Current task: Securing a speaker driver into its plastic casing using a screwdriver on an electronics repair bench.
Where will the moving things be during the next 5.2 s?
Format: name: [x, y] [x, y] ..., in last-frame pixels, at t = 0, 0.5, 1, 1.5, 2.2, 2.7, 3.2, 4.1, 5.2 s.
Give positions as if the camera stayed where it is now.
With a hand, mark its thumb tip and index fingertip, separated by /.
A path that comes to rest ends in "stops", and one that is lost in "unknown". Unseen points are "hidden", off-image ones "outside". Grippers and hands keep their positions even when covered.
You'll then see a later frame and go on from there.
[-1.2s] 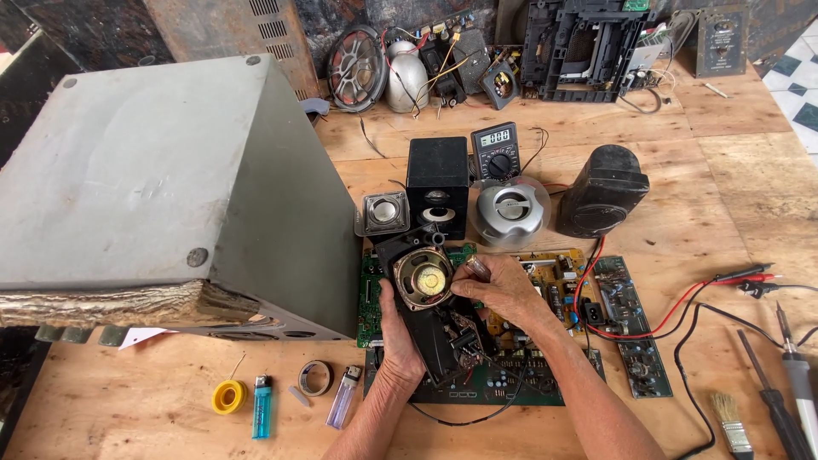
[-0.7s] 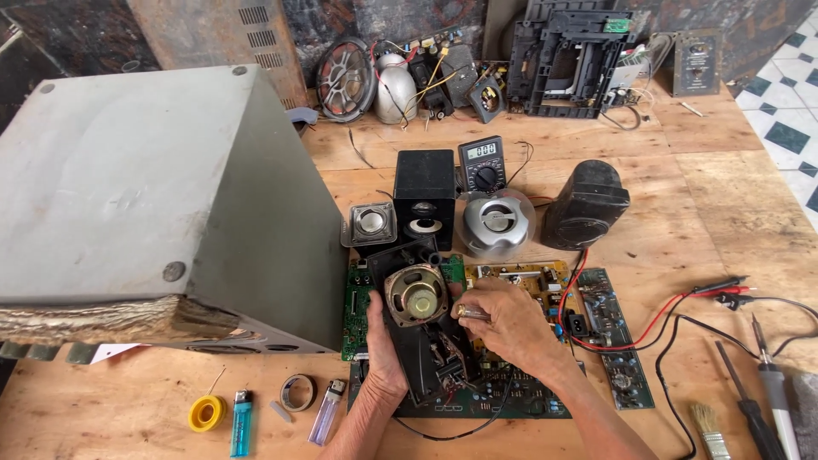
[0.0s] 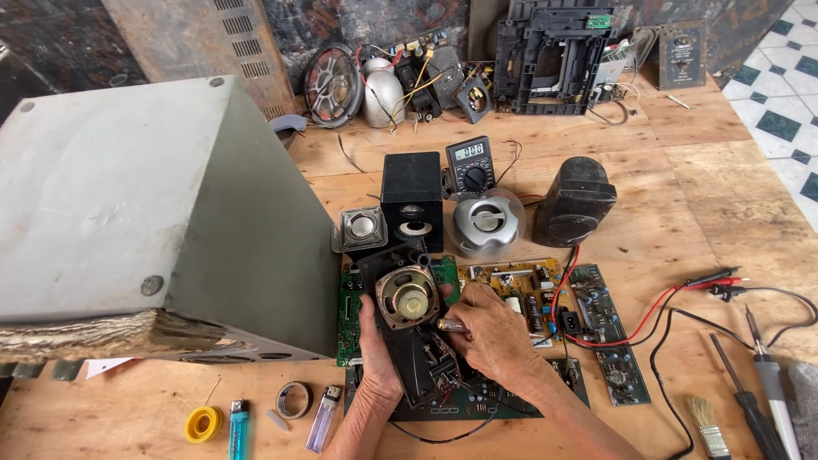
small screwdriver with brass cap: [451, 326] [463, 290] [471, 280] [465, 293] [464, 295] [456, 300] [460, 288] [458, 300] [446, 325]
right hand: [449, 333]/[454, 323] [439, 301]/[442, 306] [430, 302]/[434, 305] [442, 311]/[440, 310] [438, 313]/[438, 314] [434, 311]/[443, 310] [435, 309]/[448, 308] [445, 309]/[462, 308] [457, 312]/[447, 313]

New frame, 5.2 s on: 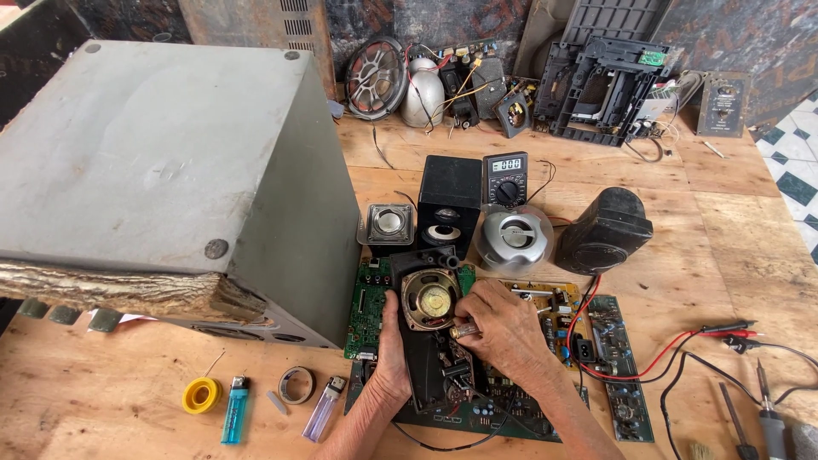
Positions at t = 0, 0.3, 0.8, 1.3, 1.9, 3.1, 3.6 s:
black plastic speaker casing with driver: [432, 328] [434, 329] [434, 328] [431, 330] [426, 331] [429, 346] [438, 342]
small screwdriver with brass cap: [464, 330] [467, 320] [525, 296] [541, 286] [558, 271] [508, 310] [490, 318]
left hand: [389, 291]/[443, 288] [391, 291]/[444, 290] [391, 290]/[466, 289] [388, 295]/[467, 297] [382, 298]/[463, 305] [384, 301]/[422, 304] [392, 299]/[443, 301]
right hand: [476, 318]/[467, 317] [472, 320]/[470, 318] [494, 300]/[498, 302] [506, 292]/[513, 300] [518, 281]/[522, 283] [475, 303]/[481, 302] [464, 298]/[475, 301]

